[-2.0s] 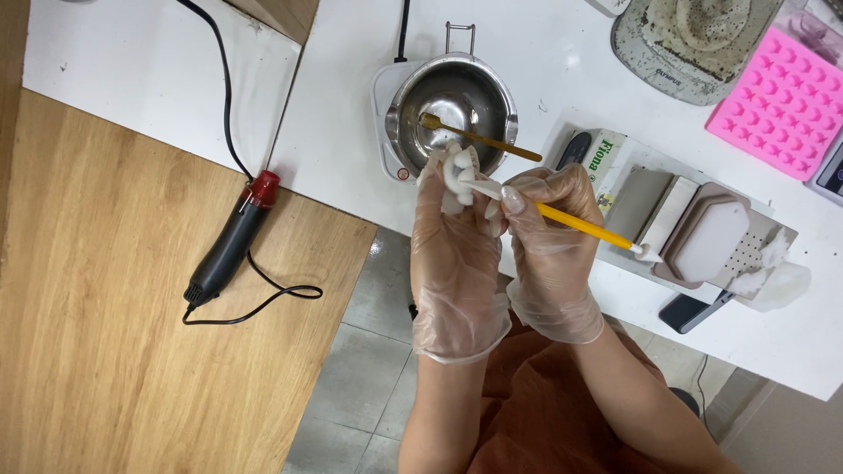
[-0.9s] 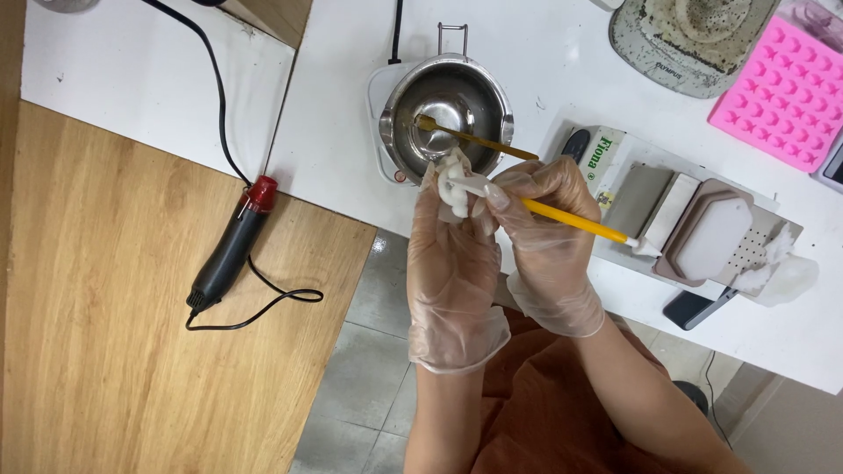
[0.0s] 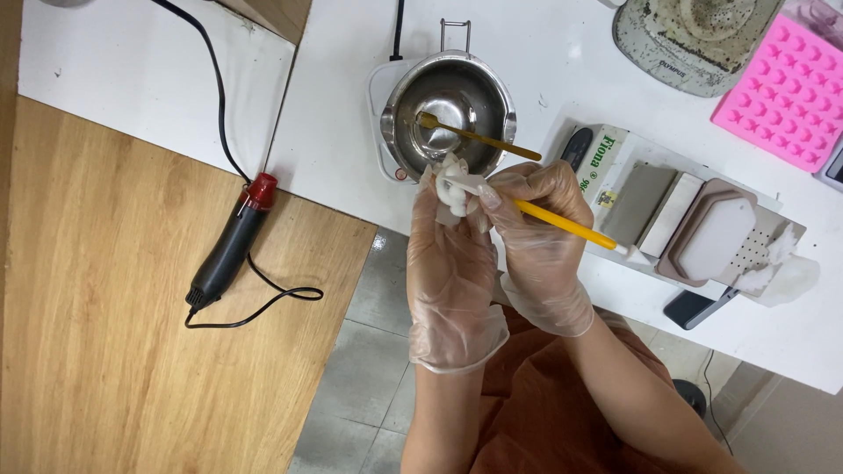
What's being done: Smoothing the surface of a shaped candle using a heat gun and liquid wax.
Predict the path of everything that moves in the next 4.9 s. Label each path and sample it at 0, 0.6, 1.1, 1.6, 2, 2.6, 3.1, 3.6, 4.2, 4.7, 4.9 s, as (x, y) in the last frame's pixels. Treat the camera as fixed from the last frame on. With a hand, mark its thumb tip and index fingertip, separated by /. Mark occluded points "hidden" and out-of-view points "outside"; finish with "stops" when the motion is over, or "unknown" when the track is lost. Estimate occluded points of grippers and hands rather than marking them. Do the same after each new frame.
yellow sculpting tool with white tips: (544, 216) (534, 211) (551, 202) (555, 213) (558, 216) (561, 211) (560, 213) (564, 215) (571, 209) (566, 213) (565, 219)
right hand: (487, 191)/(507, 193) (481, 186)/(499, 189) (493, 173)/(511, 181) (499, 180)/(516, 187) (503, 190)/(521, 195) (506, 178)/(523, 186) (500, 183)/(521, 193) (506, 185)/(526, 193) (509, 180)/(529, 189) (508, 181)/(529, 190) (507, 189)/(525, 198)

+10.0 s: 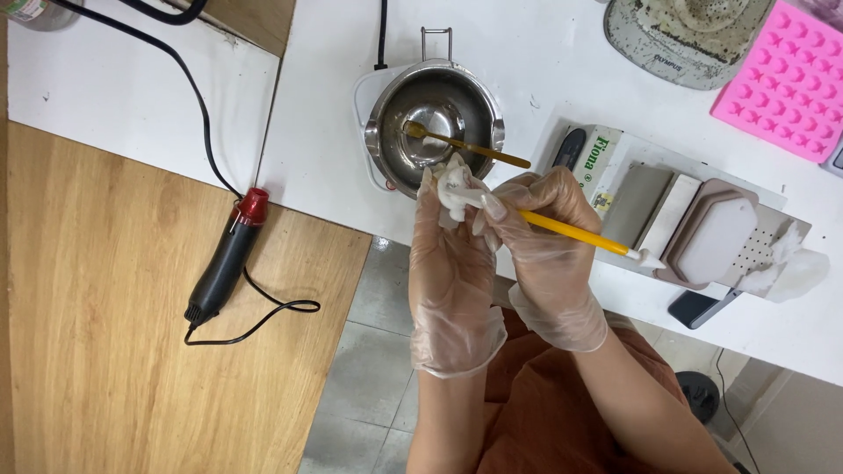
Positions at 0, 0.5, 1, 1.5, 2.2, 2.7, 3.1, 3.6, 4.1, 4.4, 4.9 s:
white shaped wax candle: (453, 188) (439, 174) (411, 154) (414, 145) (414, 146) (411, 152) (423, 157) (419, 155) (405, 158) stops
yellow sculpting tool with white tips: (555, 226) (557, 194) (529, 203) (523, 209) (527, 200) (541, 186) (516, 141) (513, 146) (525, 155) (520, 164) (528, 175)
left hand: (421, 189)/(449, 172) (414, 178)/(421, 156) (441, 141)/(372, 112) (449, 139)/(379, 91) (450, 144)/(380, 95) (439, 146)/(369, 97) (461, 159)/(397, 102) (444, 157)/(391, 103) (393, 156)/(381, 114) (388, 148)/(393, 122) (375, 148)/(403, 124)
right hand: (493, 197)/(514, 206) (494, 162)/(511, 172) (487, 175)/(503, 176) (475, 173)/(491, 172) (479, 168)/(493, 173) (494, 157)/(508, 170) (474, 125)/(489, 139) (469, 132)/(483, 135) (471, 135)/(491, 143) (470, 142)/(488, 149) (478, 147)/(490, 146)

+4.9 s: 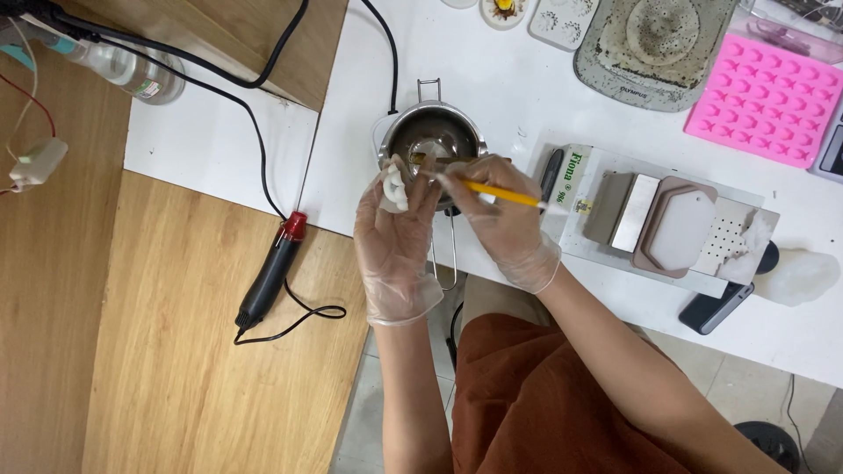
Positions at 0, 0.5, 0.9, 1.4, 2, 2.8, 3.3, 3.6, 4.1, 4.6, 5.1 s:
white shaped wax candle: (394, 186) (393, 188) (393, 182) (389, 169) (389, 172) (386, 170) (387, 150) (372, 116) (485, 154) (488, 197) (464, 208)
yellow sculpting tool with white tips: (494, 192) (524, 200) (498, 196) (508, 188) (481, 196) (476, 220) (541, 170) (557, 186) (593, 224) (630, 281) (582, 255)
left hand: (371, 184)/(393, 164) (369, 185)/(392, 168) (387, 178)/(360, 154) (402, 165)/(348, 142) (411, 168)/(346, 144) (399, 166)/(347, 142) (415, 153)/(340, 94) (408, 126)/(300, 14) unknown
right hand: (450, 174)/(460, 173) (467, 181)/(478, 185) (444, 179)/(455, 177) (454, 176)/(464, 180) (441, 172)/(455, 174) (439, 201)/(449, 193) (481, 152)/(491, 169) (510, 158)/(506, 167) (552, 198)/(551, 204) (564, 254)/(588, 244) (514, 229)/(541, 232)

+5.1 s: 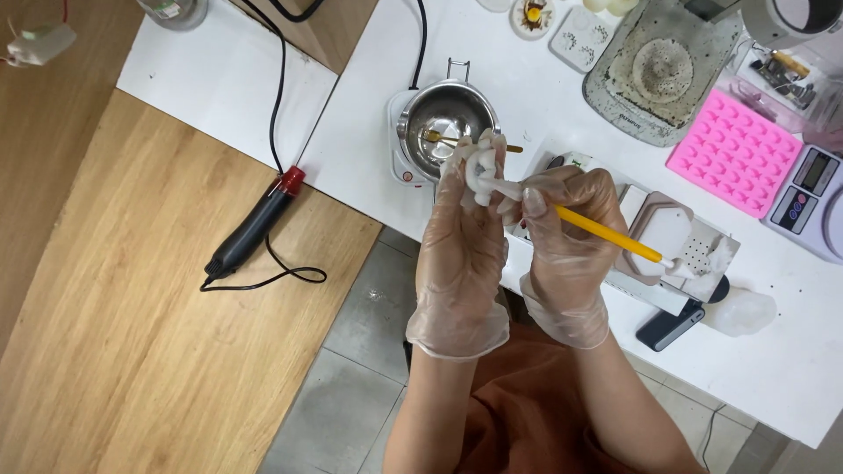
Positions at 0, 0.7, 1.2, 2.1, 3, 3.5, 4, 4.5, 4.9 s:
white shaped wax candle: (481, 174) (477, 175) (467, 168) (458, 148) (457, 151) (436, 134) (434, 119) stops
yellow sculpting tool with white tips: (586, 225) (569, 213) (550, 182) (545, 171) (534, 154) (549, 149) (536, 165) (540, 164) (526, 163)
left hand: (448, 171)/(469, 143) (447, 169)/(469, 145) (441, 163)/(462, 146) (437, 145)/(456, 128) (435, 148)/(453, 133) (424, 132)/(413, 122) (456, 115)/(403, 88) (462, 114)/(409, 82) (463, 117)/(408, 86)
right hand: (530, 192)/(551, 202) (513, 183)/(533, 188) (500, 158)/(512, 162) (494, 151)/(507, 158) (483, 133)/(496, 139) (501, 123)/(517, 132) (492, 132)/(507, 128) (496, 136)/(508, 136) (486, 144)/(498, 134)

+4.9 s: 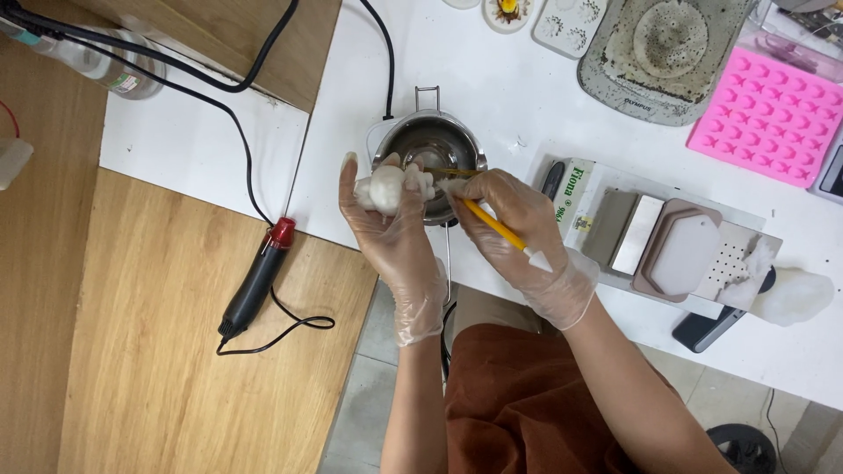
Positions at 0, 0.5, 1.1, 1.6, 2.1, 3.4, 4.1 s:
white shaped wax candle: (393, 188) (391, 190) (401, 202) (396, 201) (385, 201) (417, 255) (420, 251)
yellow sculpting tool with white tips: (493, 224) (495, 210) (507, 208) (501, 235) (516, 242) (499, 250) (507, 278)
left hand: (418, 179)/(354, 156) (383, 189)/(356, 166) (377, 201)/(391, 177) (369, 204)/(394, 181) (362, 202)/(366, 170) (424, 252)/(391, 222) (424, 249)/(395, 218)
right hand: (446, 208)/(455, 198) (447, 206)/(451, 197) (457, 187)/(470, 187) (451, 213)/(470, 212) (469, 211)/(484, 207) (478, 239)/(471, 232) (491, 271)/(482, 250)

